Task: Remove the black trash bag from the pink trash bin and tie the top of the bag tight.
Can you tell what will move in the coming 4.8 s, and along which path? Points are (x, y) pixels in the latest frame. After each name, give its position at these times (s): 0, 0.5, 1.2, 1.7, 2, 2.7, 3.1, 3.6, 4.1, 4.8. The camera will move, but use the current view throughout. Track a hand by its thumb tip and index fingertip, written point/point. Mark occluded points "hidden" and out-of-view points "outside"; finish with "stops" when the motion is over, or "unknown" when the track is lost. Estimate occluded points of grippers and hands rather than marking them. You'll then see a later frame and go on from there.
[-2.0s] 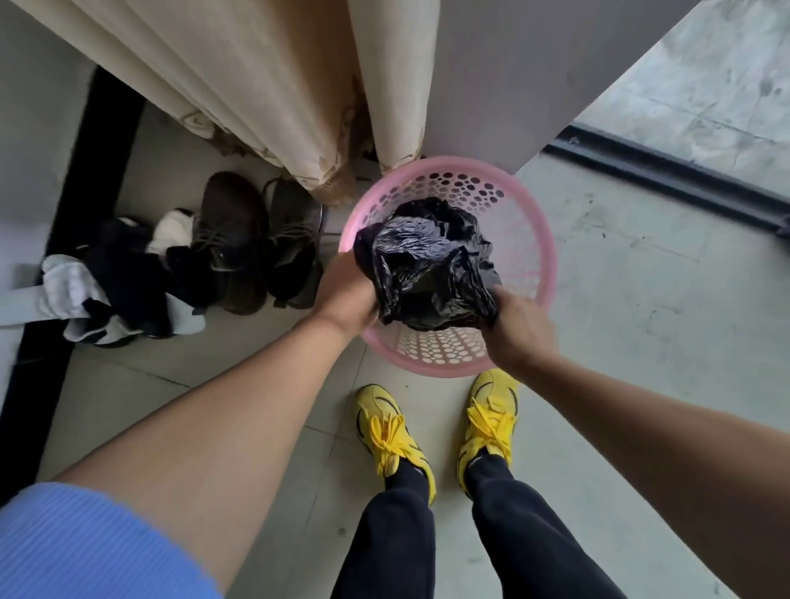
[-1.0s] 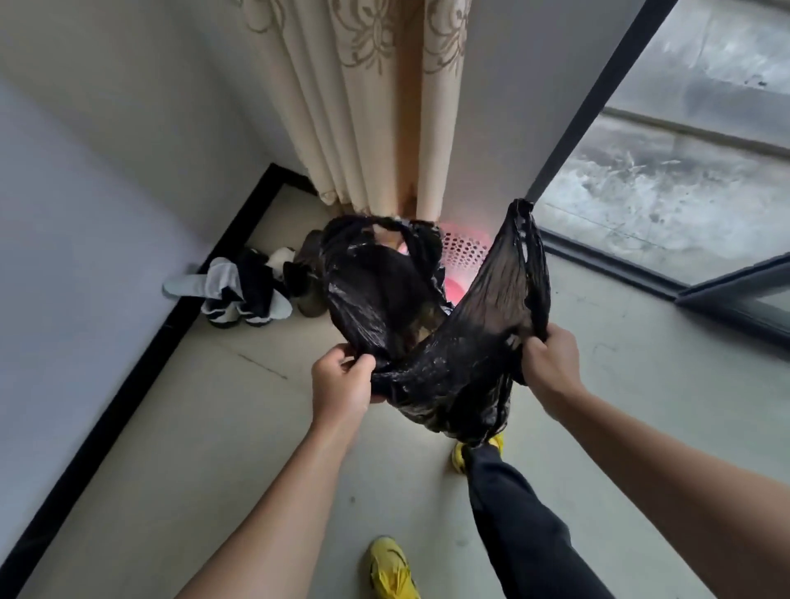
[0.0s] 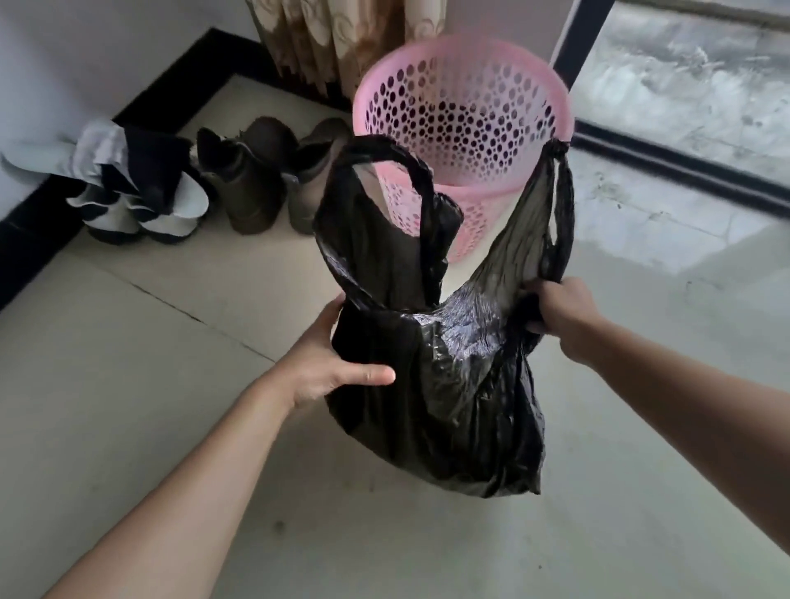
large black trash bag: (438, 358) (450, 354) (446, 395) (450, 414) (457, 431) (449, 430) (450, 422) (444, 414) (443, 418) (440, 387)
left hand: (400, 374)/(367, 307) (386, 315)/(379, 307) (382, 323)/(393, 313) (408, 304)/(404, 325) (412, 335)/(420, 322) (410, 332)/(405, 343) (444, 341)/(450, 347) (408, 322)/(399, 325) (382, 337)/(385, 332) (322, 289)/(322, 286)
right hand: (525, 284)/(520, 286) (507, 266)/(500, 285) (484, 319)/(473, 317) (477, 306)/(465, 305) (459, 360)/(456, 353) (454, 299)/(434, 319) (461, 323)/(463, 308) (445, 304)/(455, 296) (438, 312)/(449, 314) (562, 278)/(535, 297)

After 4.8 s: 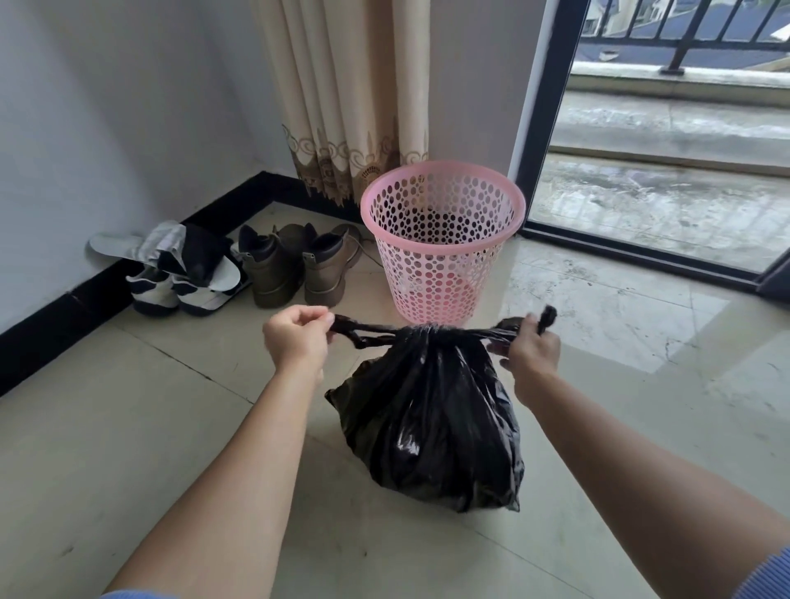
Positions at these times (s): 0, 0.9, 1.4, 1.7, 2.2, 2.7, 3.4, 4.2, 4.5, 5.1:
large black trash bag: (432, 414) (435, 418) (433, 416) (426, 417) (409, 427) (416, 451) (424, 430) (423, 423) (419, 431) (447, 436)
left hand: (327, 319)/(328, 313) (371, 350)/(334, 380) (377, 353)/(359, 358) (360, 351)/(349, 355) (358, 343)/(348, 348) (344, 287)/(337, 301) (413, 386)/(413, 372) (425, 377)/(427, 373) (398, 389)/(400, 389) (441, 402)/(445, 389)
right hand: (532, 312)/(513, 332) (511, 315)/(509, 347) (476, 278)/(467, 288) (455, 371)/(484, 382) (422, 341)/(424, 360) (387, 359)/(416, 381) (431, 334)/(421, 352) (468, 334)/(456, 329) (422, 356)/(426, 359) (503, 343)/(497, 353)

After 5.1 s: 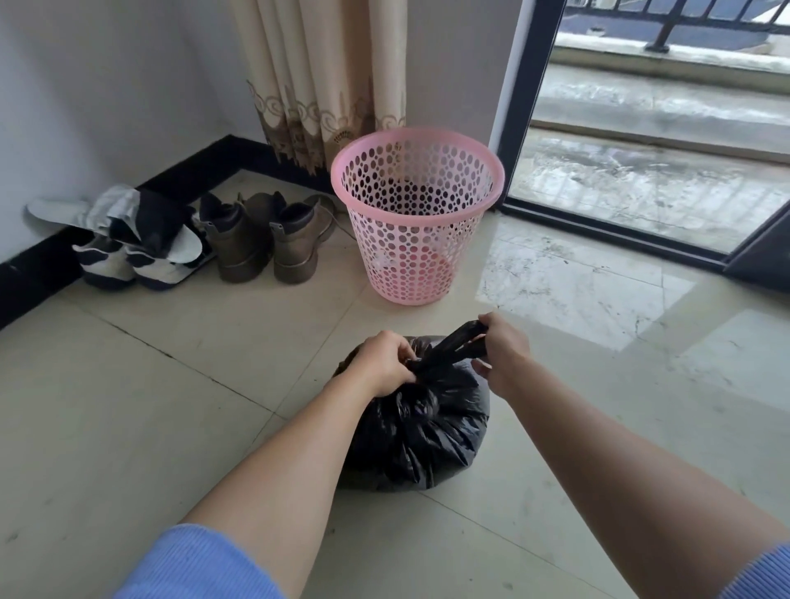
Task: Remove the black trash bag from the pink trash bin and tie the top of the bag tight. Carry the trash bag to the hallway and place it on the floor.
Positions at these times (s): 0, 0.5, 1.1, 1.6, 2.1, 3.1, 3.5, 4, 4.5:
large black trash bag: (417, 414) (398, 401) (397, 408) (388, 419) (419, 458) hidden hidden hidden hidden
left hand: (412, 380)/(416, 366) (395, 328)/(404, 320) (352, 345)/(352, 338) (296, 368)/(307, 367) (281, 460)/(295, 465) unknown
right hand: (477, 319)/(470, 329) (478, 304)/(468, 306) (469, 308)/(470, 319) (375, 394)/(394, 365) (443, 437)/(459, 416) unknown

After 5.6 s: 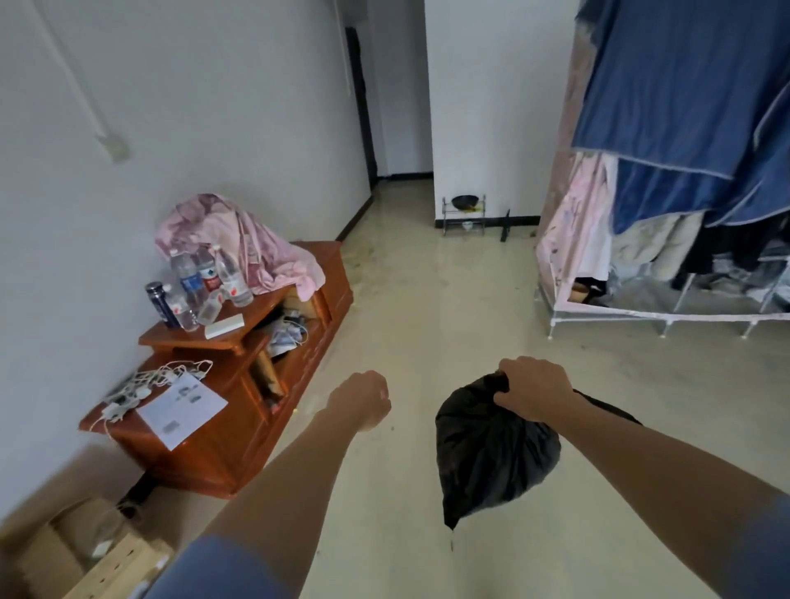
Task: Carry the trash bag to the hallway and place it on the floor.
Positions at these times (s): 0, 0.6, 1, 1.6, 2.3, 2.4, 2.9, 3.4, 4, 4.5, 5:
large black trash bag: (494, 447) (464, 258) (450, 219) (436, 184) (412, 159) (411, 157) (406, 145) (398, 141) (400, 140) (393, 143) (382, 157)
left hand: (385, 397)/(385, 396) (398, 248)/(397, 251) (398, 207)/(397, 211) (400, 172)/(399, 175) (383, 150)/(382, 153) (384, 148)/(383, 150) (383, 140)/(383, 138) (376, 137)/(376, 139) (380, 138)/(380, 139) (377, 145)/(377, 146) (373, 158)/(374, 160)
right hand: (495, 392)/(505, 378) (463, 237)/(468, 234) (445, 201)/(450, 199) (433, 172)/(436, 171) (411, 151)/(410, 151) (411, 148)/(410, 148) (406, 139)/(405, 139) (398, 135)/(397, 134) (397, 136)/(397, 136) (391, 141)/(390, 141) (383, 156)/(381, 157)

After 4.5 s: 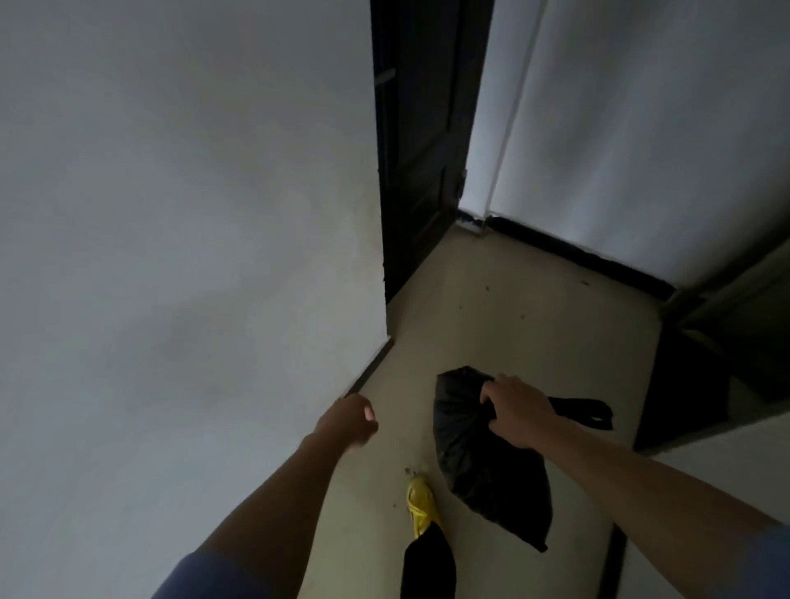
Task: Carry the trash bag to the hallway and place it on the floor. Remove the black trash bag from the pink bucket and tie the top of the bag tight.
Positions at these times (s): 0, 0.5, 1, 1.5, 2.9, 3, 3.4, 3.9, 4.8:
large black trash bag: (490, 455) (433, 336) (408, 365) (403, 370) hidden hidden hidden hidden hidden
left hand: (374, 422)/(374, 422) (377, 358)/(379, 362) (390, 399)/(389, 400) (397, 416)/(396, 417) unknown
right hand: (491, 418)/(483, 399) (440, 336)/(432, 330) (414, 363)/(409, 356) (418, 369)/(412, 365) unknown

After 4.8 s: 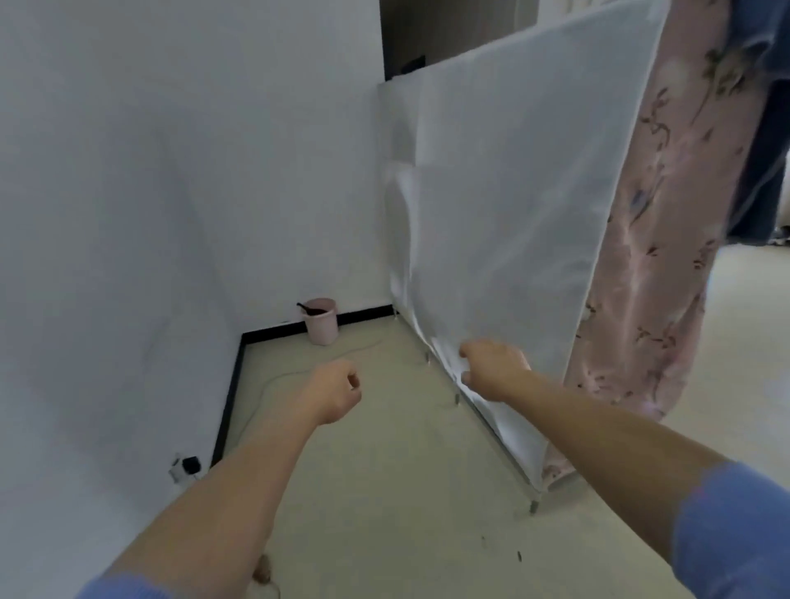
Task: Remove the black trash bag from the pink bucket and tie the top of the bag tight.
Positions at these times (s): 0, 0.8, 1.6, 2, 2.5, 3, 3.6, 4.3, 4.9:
small black trash bag: (314, 310) (314, 310) (314, 310) (314, 310) (314, 310) (314, 310) (315, 317) (299, 281) (292, 321)
left hand: (356, 388)/(355, 390) (309, 271)/(307, 274) (286, 254)/(286, 257) (287, 249)/(286, 250) (289, 267)/(289, 270) (291, 309)/(293, 311) (295, 327)/(297, 328) (289, 298)/(290, 300) (278, 339)/(280, 342)
right hand: (468, 369)/(465, 353) (356, 258)/(358, 255) (320, 245)/(320, 246) (320, 242)/(321, 243) (316, 265)/(315, 268) (314, 304)/(311, 301) (317, 315)/(318, 317) (306, 276)/(305, 274) (298, 313)/(299, 311)

